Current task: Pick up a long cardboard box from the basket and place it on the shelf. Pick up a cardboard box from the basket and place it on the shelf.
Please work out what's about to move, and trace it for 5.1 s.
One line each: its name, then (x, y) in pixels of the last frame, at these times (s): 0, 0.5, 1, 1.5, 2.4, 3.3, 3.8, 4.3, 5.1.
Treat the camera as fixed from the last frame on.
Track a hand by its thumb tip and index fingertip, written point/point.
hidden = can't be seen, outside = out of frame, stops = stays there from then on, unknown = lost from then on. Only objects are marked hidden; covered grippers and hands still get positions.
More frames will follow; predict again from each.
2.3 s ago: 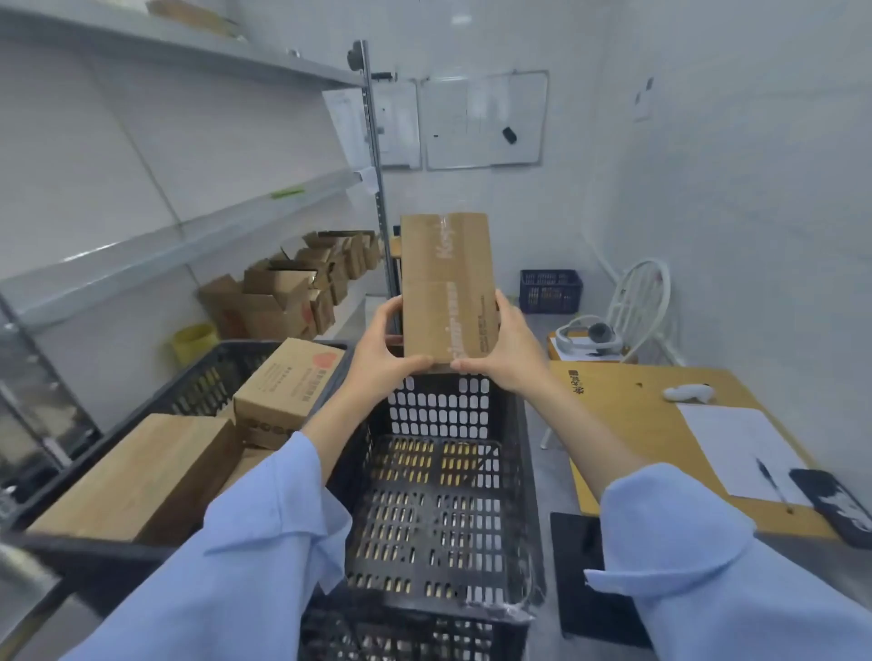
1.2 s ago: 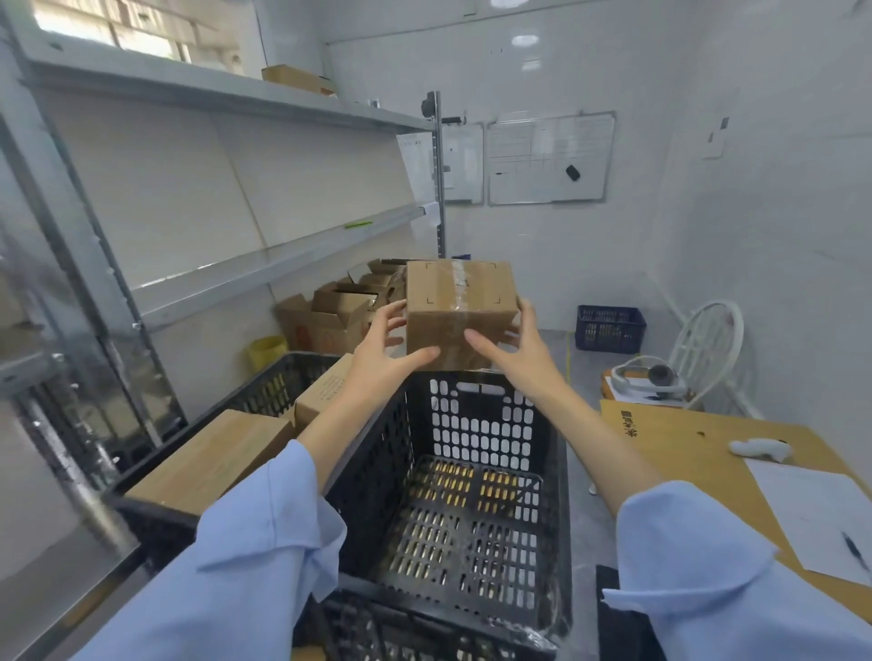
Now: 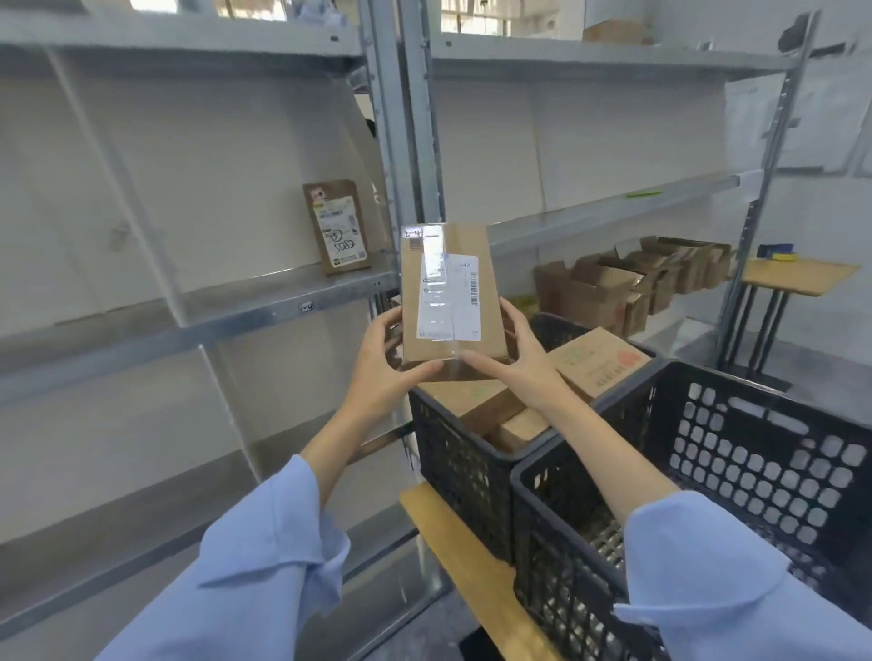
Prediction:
long cardboard box marked 2-4: (452, 300) (287, 318) (70, 357) outside (238, 441) (360, 380) (367, 375) stops
left hand: (445, 362)/(409, 308) (285, 403)/(234, 336) (65, 454)/outside outside (213, 505)/(188, 448) (313, 427)/(305, 411) (323, 428)/(314, 402) (317, 421)/(313, 403) (375, 414)/(380, 381)
right hand: (459, 355)/(494, 294) (297, 398)/(341, 306) (101, 454)/(129, 340) (13, 476)/(46, 373) (247, 483)/(287, 428) (369, 405)/(386, 374) (377, 399)/(390, 375) (373, 407)/(391, 391) (404, 408)/(430, 382)

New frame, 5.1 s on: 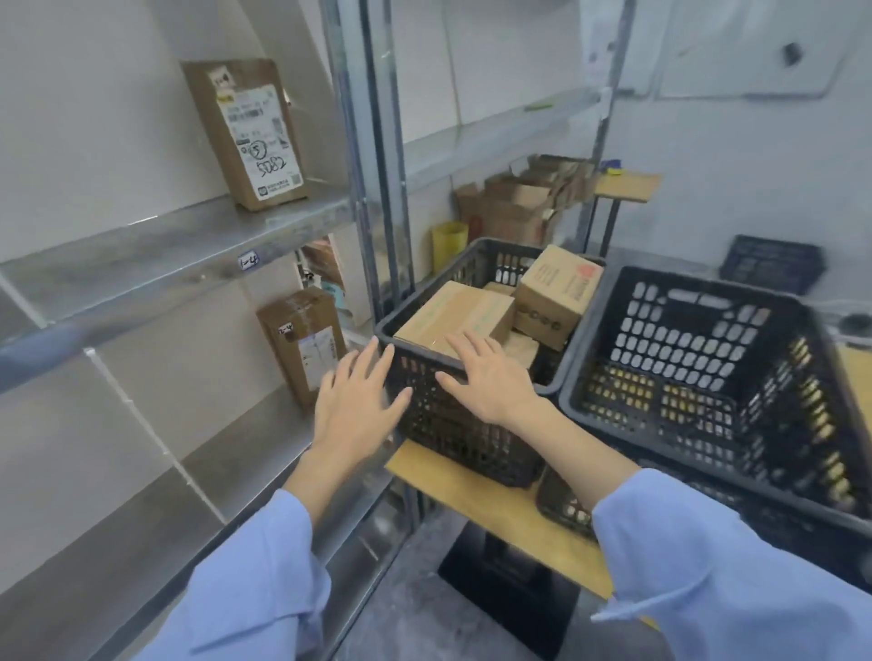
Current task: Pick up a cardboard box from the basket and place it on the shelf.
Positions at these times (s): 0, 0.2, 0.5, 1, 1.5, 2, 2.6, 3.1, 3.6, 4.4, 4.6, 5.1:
squarish cardboard box with green-printed tape: (456, 319) (456, 319) (456, 319) (455, 320) (463, 326) (464, 320) (481, 278) (503, 255) (508, 251) (508, 256) (511, 259) (440, 291)
left hand: (409, 383)/(389, 342) (443, 366)/(426, 324) (447, 336)/(432, 299) (428, 324)/(418, 296) (440, 325)/(435, 297) (441, 328)/(431, 288) (456, 290)/(431, 235) (477, 279)/(458, 223) (480, 279)/(457, 234) (485, 288)/(450, 241) (499, 297)/(461, 255) (465, 364)/(392, 325)
right hand: (437, 367)/(448, 330) (483, 353)/(496, 318) (490, 338)/(505, 305) (467, 335)/(482, 302) (477, 332)/(503, 302) (476, 327)/(497, 294) (495, 289)/(532, 239) (510, 270)/(557, 220) (538, 241)/(559, 227) (528, 298)/(563, 232) (541, 312)/(567, 240) (496, 346)/(505, 275)

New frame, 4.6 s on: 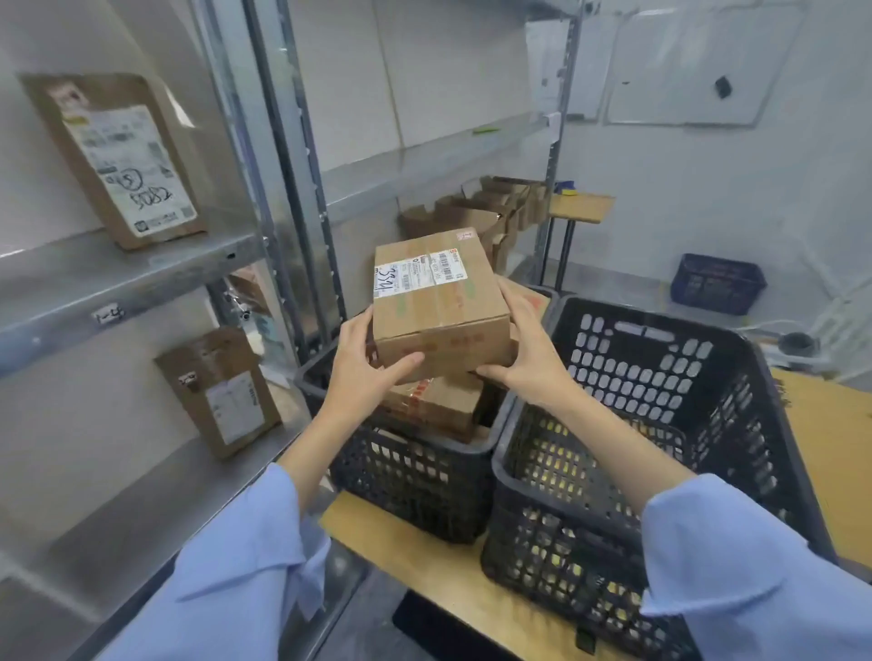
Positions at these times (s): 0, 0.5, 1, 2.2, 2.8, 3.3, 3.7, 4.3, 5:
squarish cardboard box with green-printed tape: (439, 303) (329, 341) (115, 441) outside outside outside hidden hidden hidden
left hand: (420, 350)/(379, 301) (362, 449)/(273, 402) (155, 639)/outside outside outside unknown
right hand: (468, 367)/(495, 284) (402, 423)/(418, 333) (223, 588)/(222, 417) outside outside outside unknown

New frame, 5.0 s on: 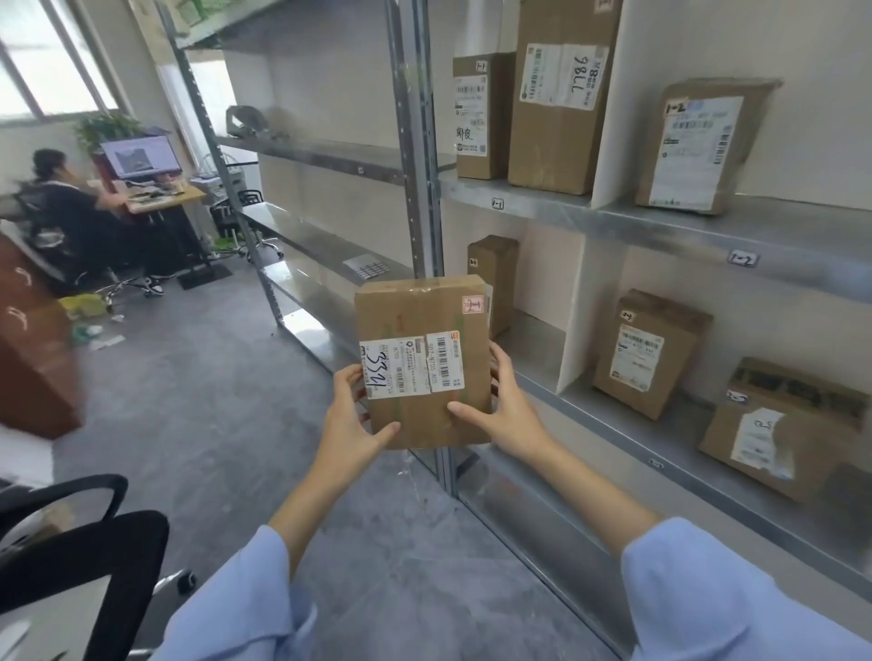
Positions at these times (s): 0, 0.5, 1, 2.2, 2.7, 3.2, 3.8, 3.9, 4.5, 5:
squarish cardboard box with green-printed tape: (424, 363) (472, 329) (509, 340) (580, 343) (570, 336) (554, 338) (554, 338) (554, 338) hidden hidden
left hand: (402, 422)/(369, 369) (436, 342)/(425, 302) (457, 327)/(459, 298) (449, 319)/(460, 301) (459, 317)/(475, 301) (507, 345)/(533, 325) outside outside unknown
right hand: (443, 402)/(483, 336) (476, 338)/(507, 310) (495, 335)/(535, 313) (537, 343)/(579, 327) (517, 343)/(550, 347) (543, 368)/(582, 357) outside outside unknown

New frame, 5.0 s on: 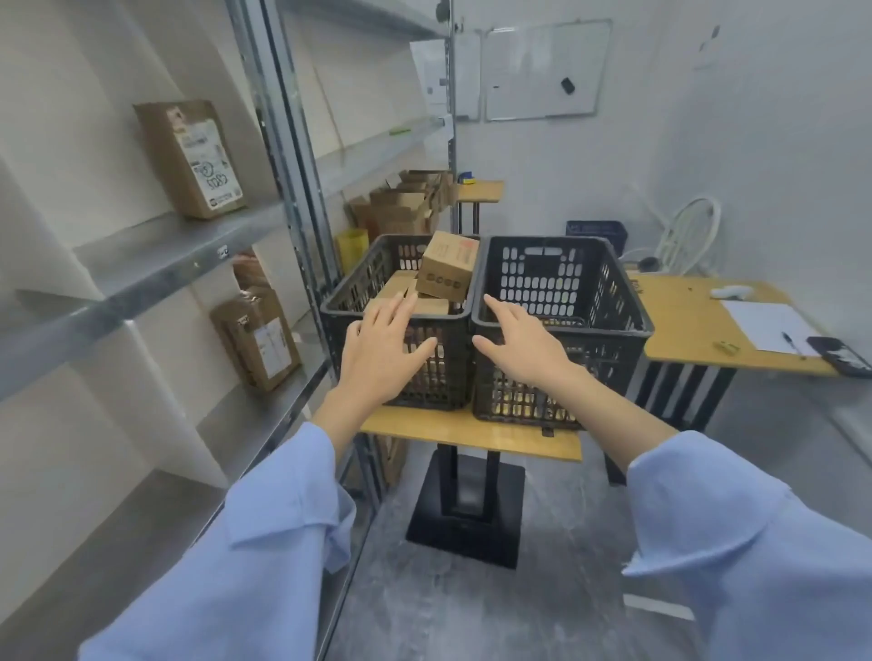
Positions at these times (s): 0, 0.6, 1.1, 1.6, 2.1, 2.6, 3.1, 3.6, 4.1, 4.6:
cardboard box with red heart logo, marked 1-2: (448, 266) (448, 266) (451, 252) (448, 260) (442, 258) (436, 236) (437, 218) (412, 228) (321, 264) (215, 348)
left hand: (431, 333)/(412, 290) (440, 252)/(424, 226) (440, 259)/(430, 233) (435, 271)/(427, 248) (432, 268)/(419, 245) (428, 252)/(410, 224) (437, 235)/(414, 213) (423, 243)/(385, 213) (351, 293)/(286, 264) (278, 392)/(193, 393)
right hand: (474, 332)/(488, 291) (471, 263)/(480, 239) (464, 260)/(474, 239) (455, 272)/(468, 249) (442, 269)/(459, 241) (440, 251)/(452, 219) (458, 231)/(465, 204) (442, 231)/(445, 197) (368, 274)/(358, 222) (295, 351)/(279, 309)

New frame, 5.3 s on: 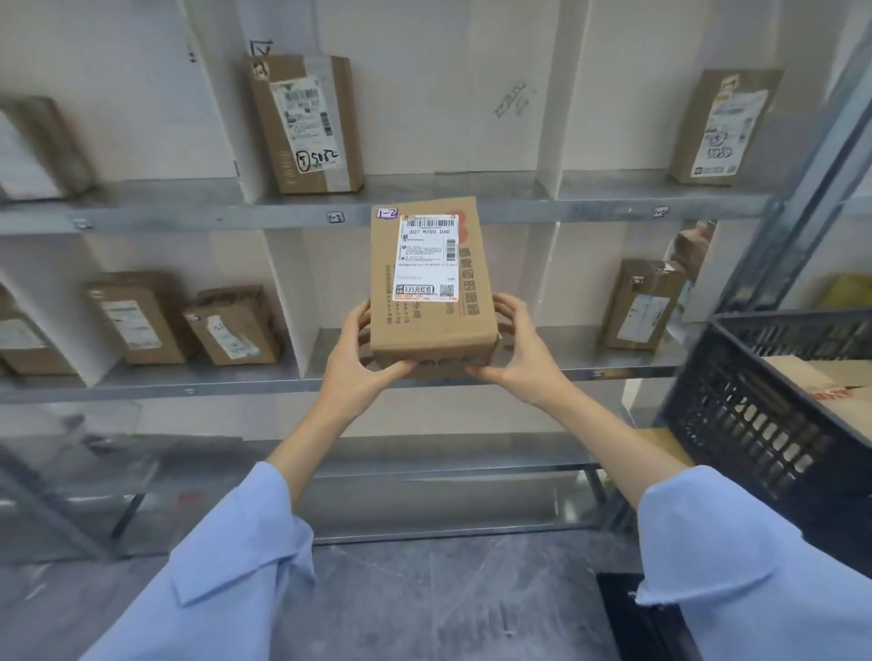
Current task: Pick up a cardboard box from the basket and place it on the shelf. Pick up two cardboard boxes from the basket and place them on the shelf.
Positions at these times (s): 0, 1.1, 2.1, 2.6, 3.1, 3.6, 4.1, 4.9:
cardboard box with red heart logo, marked 1-2: (431, 282) (265, 252) (58, 166) (31, 95) (89, 99) (115, 119) (103, 116) hidden
left hand: (417, 362)/(378, 301) (273, 354)/(207, 283) (56, 262)/outside (35, 206)/outside (26, 221)/(8, 166) (23, 228)/(15, 184) (95, 238)/(92, 202) (477, 293)/(489, 250)
right hand: (462, 369)/(489, 300) (300, 312)/(328, 244) (94, 230)/(137, 172) (95, 166)/(133, 122) (139, 155)/(166, 115) (160, 175)/(188, 119) (158, 208)/(173, 165) (547, 307)/(589, 258)

